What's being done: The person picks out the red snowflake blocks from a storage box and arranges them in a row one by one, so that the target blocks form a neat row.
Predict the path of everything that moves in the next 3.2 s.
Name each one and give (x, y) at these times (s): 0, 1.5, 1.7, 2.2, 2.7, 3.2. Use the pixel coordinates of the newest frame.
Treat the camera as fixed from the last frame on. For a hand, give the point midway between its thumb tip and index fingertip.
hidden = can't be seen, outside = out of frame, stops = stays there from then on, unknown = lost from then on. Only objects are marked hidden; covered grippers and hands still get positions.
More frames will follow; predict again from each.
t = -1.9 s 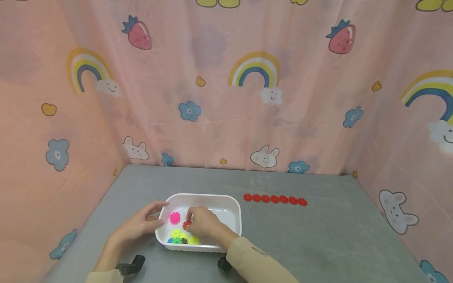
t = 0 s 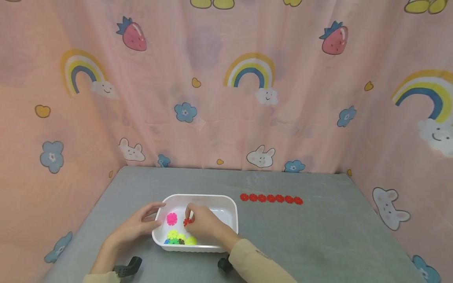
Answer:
red snowflake block: (188, 222) (247, 202) (259, 201) (286, 193) (303, 194) (308, 201)
right hand: (195, 223) (252, 203) (264, 201) (291, 191) (308, 193) (315, 199)

